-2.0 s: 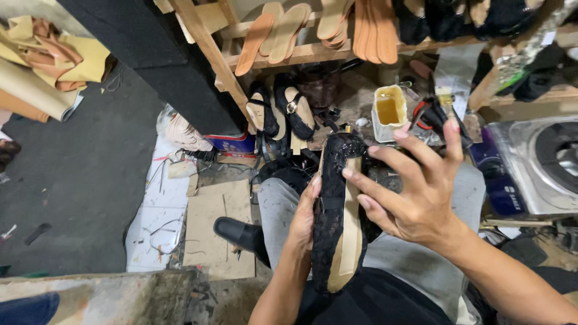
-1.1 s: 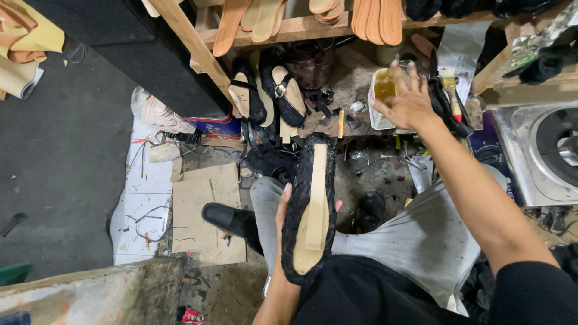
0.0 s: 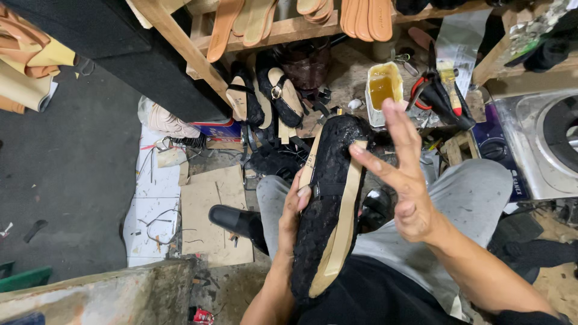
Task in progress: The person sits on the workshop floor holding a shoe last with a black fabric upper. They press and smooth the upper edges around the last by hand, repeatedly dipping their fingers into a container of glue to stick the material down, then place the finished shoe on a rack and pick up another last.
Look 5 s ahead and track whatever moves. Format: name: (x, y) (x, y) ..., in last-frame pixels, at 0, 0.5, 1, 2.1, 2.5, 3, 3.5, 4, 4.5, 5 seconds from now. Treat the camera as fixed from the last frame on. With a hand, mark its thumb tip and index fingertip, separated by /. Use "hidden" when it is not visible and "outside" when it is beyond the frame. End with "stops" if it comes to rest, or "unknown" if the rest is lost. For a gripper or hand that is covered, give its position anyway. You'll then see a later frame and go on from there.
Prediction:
shoe last with black fabric upper: (330, 208) (331, 211) (331, 211) (332, 213) (330, 214) (329, 214) (326, 209) (322, 206) (327, 195) (331, 193)
left hand: (304, 187)/(323, 158) (303, 189)/(321, 160) (304, 189)/(324, 161) (305, 187)/(324, 162) (305, 192)/(327, 164) (305, 189)/(328, 164) (298, 181)/(337, 176) (293, 190)/(332, 180) (298, 188)/(320, 163) (307, 184)/(317, 155)
right hand: (409, 202)/(351, 149) (381, 210)/(354, 155) (364, 207)/(353, 156) (360, 215)/(347, 188) (367, 191)/(352, 163) (354, 207)/(344, 174) (371, 196)/(355, 188) (373, 105)/(390, 97) (403, 180)/(363, 154) (356, 206)/(345, 162)

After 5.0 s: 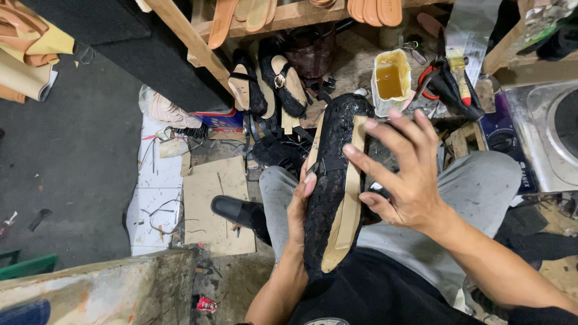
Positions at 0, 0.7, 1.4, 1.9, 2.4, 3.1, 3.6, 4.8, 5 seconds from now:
shoe last with black fabric upper: (335, 184) (337, 184) (339, 182) (339, 180) (340, 179) (337, 182) (348, 189) (332, 183) (332, 179)
left hand: (310, 175)/(321, 146) (310, 176)/(318, 148) (313, 179)/(318, 146) (314, 176)/(319, 146) (315, 176)/(319, 148) (313, 173)/(328, 149) (321, 176)/(345, 161) (305, 172)/(341, 162) (305, 168)/(341, 158)
right hand: (361, 197)/(349, 152) (360, 204)/(349, 172) (364, 215)/(349, 180) (359, 219)/(346, 187) (361, 204)/(347, 177) (354, 216)/(341, 191) (361, 210)/(351, 186) (387, 112)/(395, 95) (364, 100)/(381, 86)

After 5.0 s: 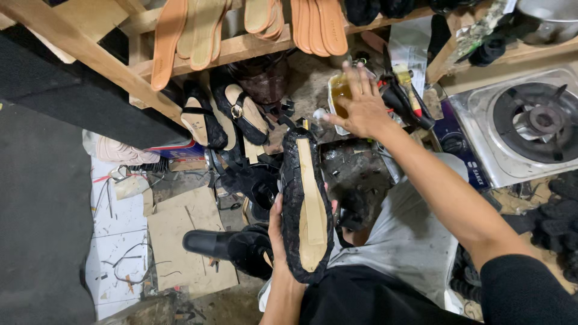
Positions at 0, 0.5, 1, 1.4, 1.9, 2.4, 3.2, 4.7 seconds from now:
shoe last with black fabric upper: (305, 204) (316, 200) (343, 195) (361, 197) (369, 203) (367, 208) (300, 208) (344, 189)
left hand: (277, 198)/(311, 182) (289, 192)/(324, 182) (320, 197)/(331, 174) (339, 193)/(353, 173) (348, 196)/(370, 187) (345, 199)/(370, 195) (274, 205)/(284, 179) (319, 199)/(320, 155)
right hand: (324, 117)/(338, 101) (367, 119)/(363, 128) (372, 234)/(355, 183) (393, 231)/(381, 189) (390, 258)/(380, 213) (380, 259)/(375, 222) (340, 115)/(356, 108) (368, 245)/(353, 205)

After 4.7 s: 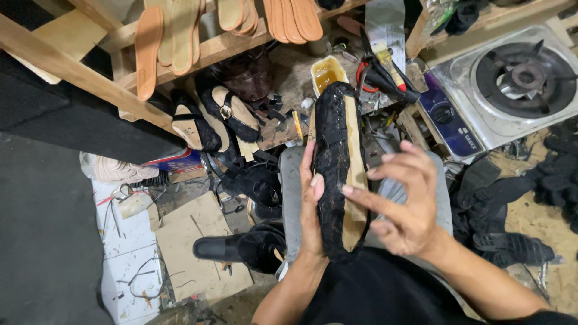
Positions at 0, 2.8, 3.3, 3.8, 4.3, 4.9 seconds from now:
shoe last with black fabric upper: (340, 170) (368, 154) (339, 158) (309, 186) (311, 181) (345, 166)
right hand: (368, 217)/(349, 182) (397, 217)/(417, 142) (355, 214)/(392, 143) (326, 89)/(334, 82) (358, 85)/(352, 99) (378, 228)/(352, 187)

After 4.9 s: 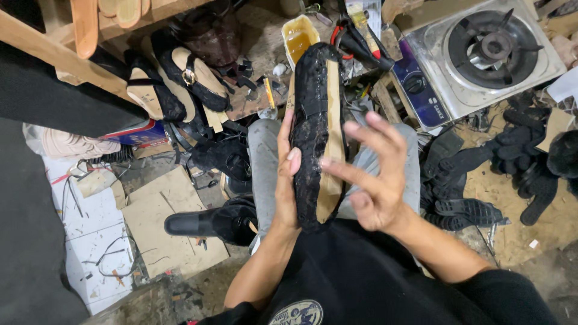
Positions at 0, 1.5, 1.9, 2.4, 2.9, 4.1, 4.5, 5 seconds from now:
left hand: (294, 154)/(292, 111) (296, 149)/(298, 112) (297, 146)/(301, 113) (296, 146)/(300, 114) (297, 147)/(299, 114) (296, 153)/(293, 113) (297, 156)/(293, 115) (323, 202)/(293, 128)
right hand: (347, 197)/(323, 157) (337, 207)/(318, 172) (334, 210)/(318, 172) (332, 206)/(315, 174) (331, 210)/(314, 183) (337, 175)/(323, 155) (335, 177)/(321, 159) (413, 84)/(373, 71)

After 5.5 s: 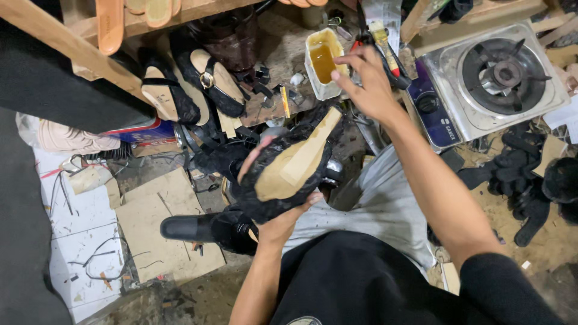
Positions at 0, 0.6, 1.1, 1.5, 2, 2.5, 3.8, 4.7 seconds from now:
shoe last with black fabric upper: (289, 164) (302, 160) (320, 157) (323, 161) (329, 161) (329, 162) (334, 165) (336, 177)
left hand: (322, 198)/(260, 150) (334, 186)/(279, 158) (340, 184)/(304, 167) (343, 185)/(309, 166) (349, 186)/(314, 164) (348, 184)/(317, 160) (354, 190)/(323, 152) (355, 203)/(325, 148)
right hand: (334, 75)/(334, 61) (339, 73)/(342, 93) (365, 222)/(324, 156) (369, 213)/(334, 165) (376, 207)/(341, 163) (386, 207)/(341, 174) (374, 214)/(340, 180) (356, 208)/(336, 172)

